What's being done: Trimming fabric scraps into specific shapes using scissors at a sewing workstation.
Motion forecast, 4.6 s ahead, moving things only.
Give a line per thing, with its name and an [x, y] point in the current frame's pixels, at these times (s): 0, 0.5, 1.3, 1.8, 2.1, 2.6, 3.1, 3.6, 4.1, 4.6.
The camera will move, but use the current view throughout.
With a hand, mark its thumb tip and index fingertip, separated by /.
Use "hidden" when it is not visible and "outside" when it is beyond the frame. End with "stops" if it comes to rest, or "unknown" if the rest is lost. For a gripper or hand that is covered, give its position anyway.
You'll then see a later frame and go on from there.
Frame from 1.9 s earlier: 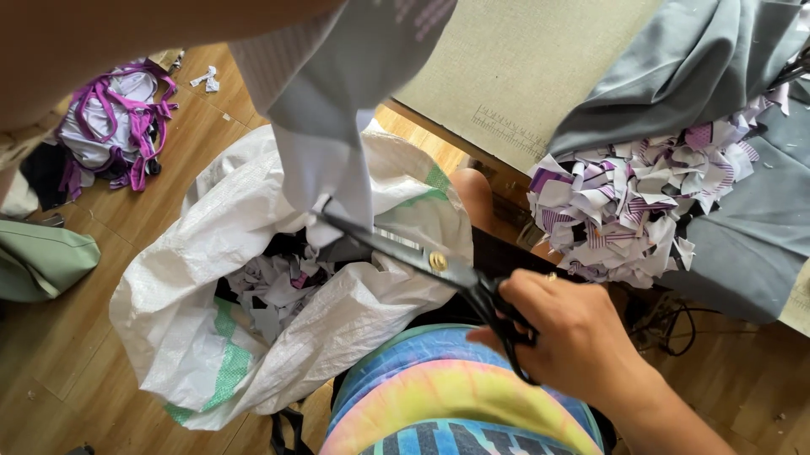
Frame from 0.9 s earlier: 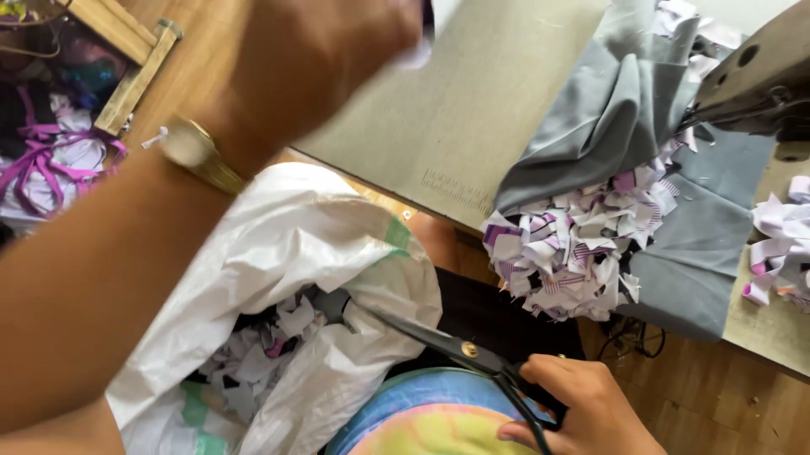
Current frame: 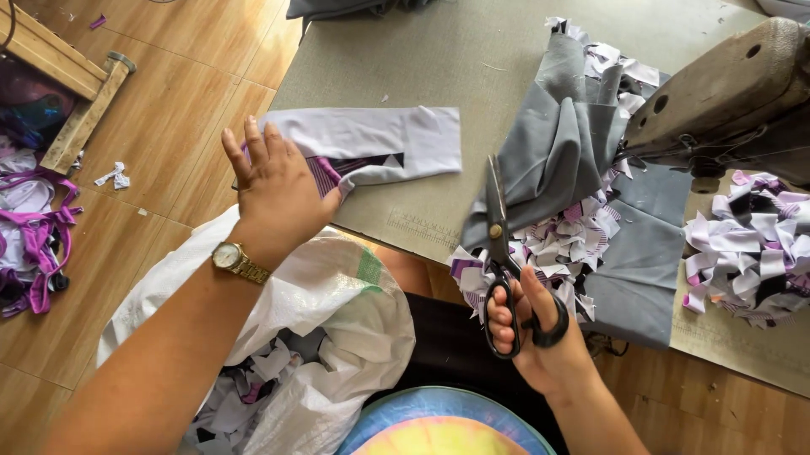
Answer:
black tailor's scissors: [497, 240] [498, 263] [483, 258] [499, 253] [499, 257] [484, 275] [460, 293] [449, 292] [425, 264] [408, 242]
white, purple and black patterned fabric piece: [354, 152] [368, 166] [337, 145] [336, 154] [349, 179] [345, 139] [352, 144] [354, 152] [354, 151] [354, 145]
left hand: [347, 183]/[300, 131] [400, 209]/[405, 186] [373, 185]/[379, 178] [406, 179]/[407, 167] [391, 245]/[396, 247] [376, 163]/[366, 119] [387, 207]/[352, 142] [397, 230]/[337, 144] [399, 229]/[340, 143] [399, 234]/[343, 146]
right hand: [522, 268]/[498, 302] [520, 300]/[506, 328] [509, 288]/[501, 316] [526, 298]/[515, 321] [524, 300]/[517, 324] [510, 318]/[499, 343] [472, 338]/[491, 355] [459, 339]/[487, 353] [425, 301]/[451, 318] [408, 269]/[427, 294]

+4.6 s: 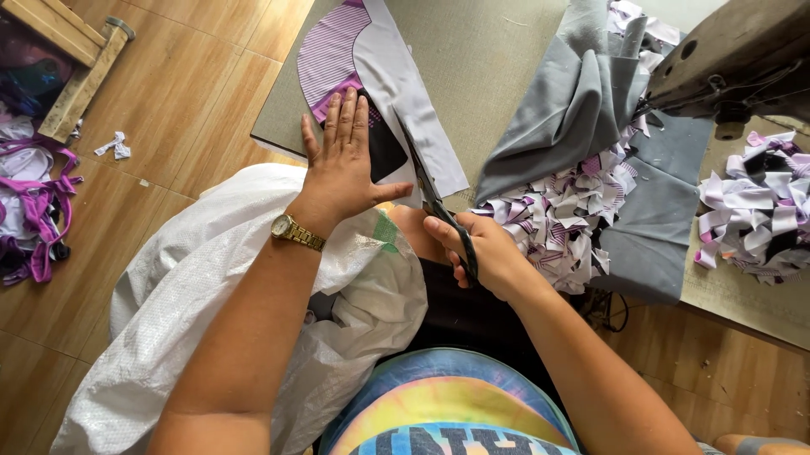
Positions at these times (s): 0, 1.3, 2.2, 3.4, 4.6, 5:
black tailor's scissors: [428, 195] [411, 127] [411, 80] [540, 55] [490, 95] [492, 226]
white, purple and black patterned fabric piece: [373, 99] [369, 93] [367, 98] [387, 68] [360, 81] [355, 88]
long white fabric strip: hidden [426, 109] [426, 109] [455, 165] hidden hidden
left hand: [416, 191]/[362, 100] [427, 189]/[376, 110] [438, 195]/[381, 115] [409, 165]/[424, 173] [393, 117]/[388, 80] [408, 116]/[388, 79]
right hand: [428, 221]/[445, 247] [415, 136]/[422, 188] [409, 92]/[427, 134] [552, 93]/[535, 121] [501, 142]/[495, 169] [507, 259]/[504, 292]

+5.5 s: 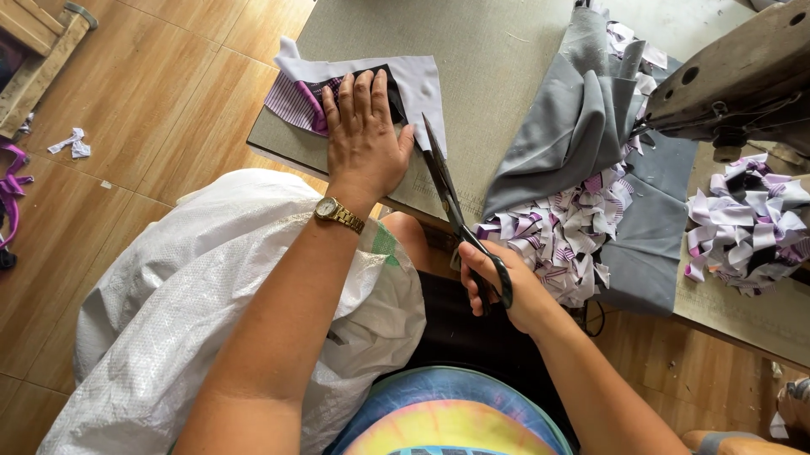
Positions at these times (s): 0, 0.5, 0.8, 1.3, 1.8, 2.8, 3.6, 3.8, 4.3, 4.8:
black tailor's scissors: [454, 214] [446, 195] [443, 186] [440, 167] [446, 172] [534, 133] [517, 154] [489, 225] [468, 217] [483, 204]
white, purple and black patterned fabric piece: [357, 96] [355, 95] [355, 94] [356, 98] [357, 98] [352, 105] [352, 105] [352, 100] [341, 103] [343, 99]
short white fabric strip: hidden hidden hidden hidden [441, 118] [469, 114] hidden hidden hidden hidden
left hand: [414, 125]/[380, 72] [414, 127]/[377, 68] [414, 126]/[375, 66] [419, 138]/[377, 65] [417, 143]/[377, 62] [424, 172]/[459, 145] [365, 163]/[377, 159] [396, 127]/[399, 96] [390, 116]/[375, 74] [399, 122]/[378, 80]
right hand: [462, 247]/[467, 275] [454, 229]/[463, 263] [446, 220]/[460, 249] [442, 194]/[459, 231] [450, 198]/[469, 228] [556, 139]/[520, 179] [536, 196]/[511, 223] [512, 256]/[497, 284] [475, 253]/[475, 281] [491, 244]/[486, 275]

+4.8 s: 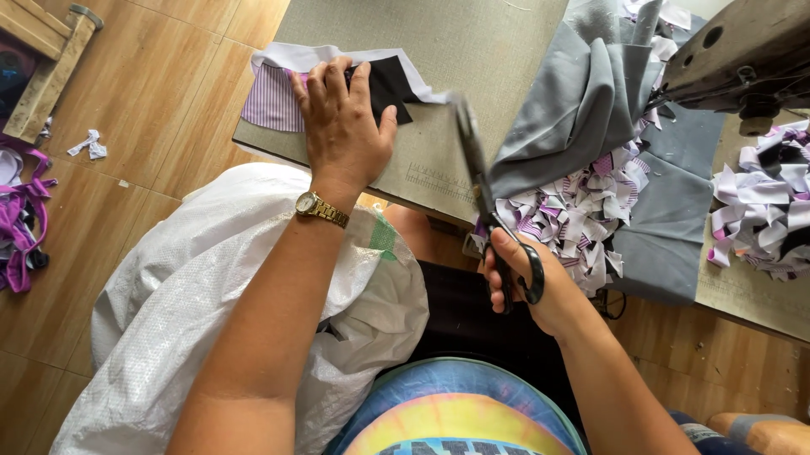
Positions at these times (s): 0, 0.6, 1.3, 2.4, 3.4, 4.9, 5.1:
black tailor's scissors: [481, 193] [435, 177] [422, 143] [445, 176] [427, 149] [433, 182] [428, 172]
right hand: [490, 236]/[487, 268] [443, 218]/[458, 243] [420, 176]/[444, 210] [449, 214]/[466, 239] [419, 178]/[452, 205] [431, 219]/[453, 240] [427, 206]/[445, 234]

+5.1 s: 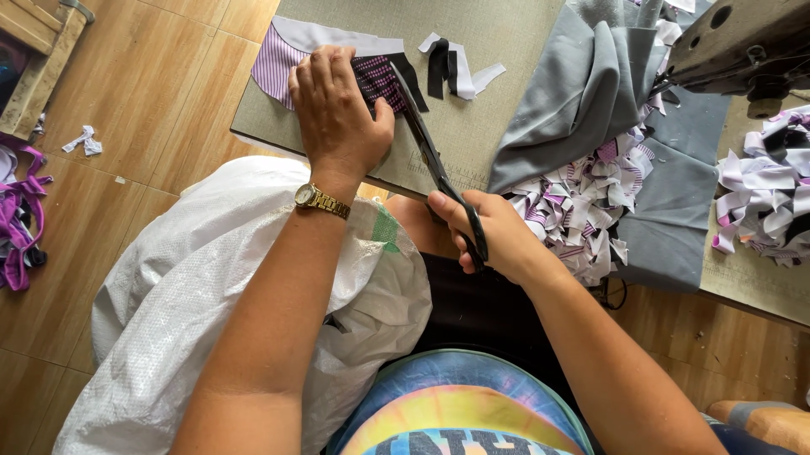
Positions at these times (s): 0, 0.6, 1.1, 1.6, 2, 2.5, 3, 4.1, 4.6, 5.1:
black tailor's scissors: [432, 161] [420, 139] [432, 122] [469, 191] [432, 169] [432, 169] [421, 151] [441, 111] [451, 191] [425, 163]
black fabric strip with white tip: hidden [408, 79] [423, 67] [433, 93] [433, 93] [433, 93] [433, 93] [443, 78] [442, 95] [442, 95]
purple-dotted black strip with white tip: hidden hidden hidden hidden hidden hidden [396, 74] [429, 50] [432, 56] [432, 56]
left hand: [379, 101]/[353, 51] [381, 102]/[351, 51] [383, 104]/[353, 53] [360, 94]/[336, 63] [364, 98]/[339, 64] [366, 99]/[341, 65] [366, 100]/[338, 60] [368, 102]/[337, 58] [358, 92]/[345, 67] [363, 95]/[342, 58]
right hand: [432, 195]/[450, 223] [414, 168]/[442, 198] [421, 149]/[451, 173] [480, 234]/[493, 260] [436, 208]/[456, 235] [430, 207]/[464, 227] [415, 186]/[455, 209] [426, 136]/[450, 163] [460, 227]/[478, 252] [427, 203]/[460, 224]

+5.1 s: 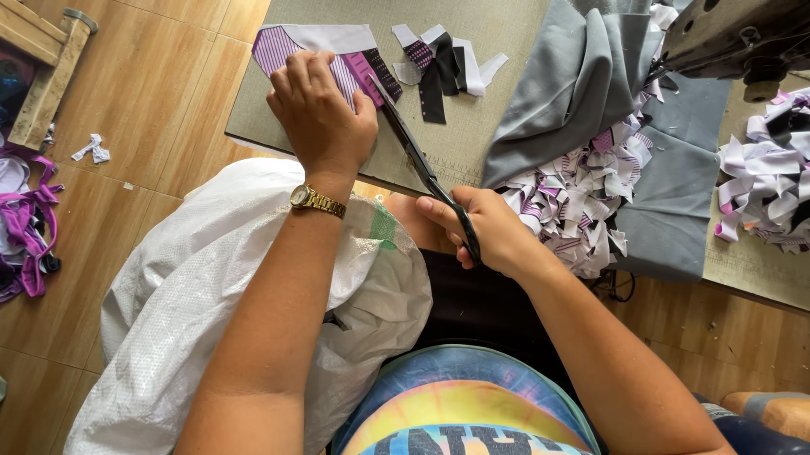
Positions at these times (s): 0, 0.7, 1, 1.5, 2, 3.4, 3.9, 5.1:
black tailor's scissors: [418, 161] [401, 136] [387, 113] [410, 94] [452, 174] [419, 184] [403, 149] [429, 107]
white, purple and black patterned fabric piece: [323, 61] [318, 62] [311, 57] [317, 59] [329, 55] [329, 76] [325, 73] [325, 81]
left hand: [354, 95]/[332, 59] [357, 99]/[331, 58] [356, 99]/[330, 58] [356, 96]/[332, 58] [344, 90]/[324, 57] [332, 98]/[302, 43] [329, 96]/[292, 35] [342, 100]/[294, 32]
right hand: [420, 200]/[455, 221] [392, 168]/[433, 194] [375, 144]/[417, 175] [398, 121]/[433, 148] [462, 212]/[473, 234] [420, 217]/[447, 237] [388, 184]/[431, 213] [412, 129]/[443, 162]

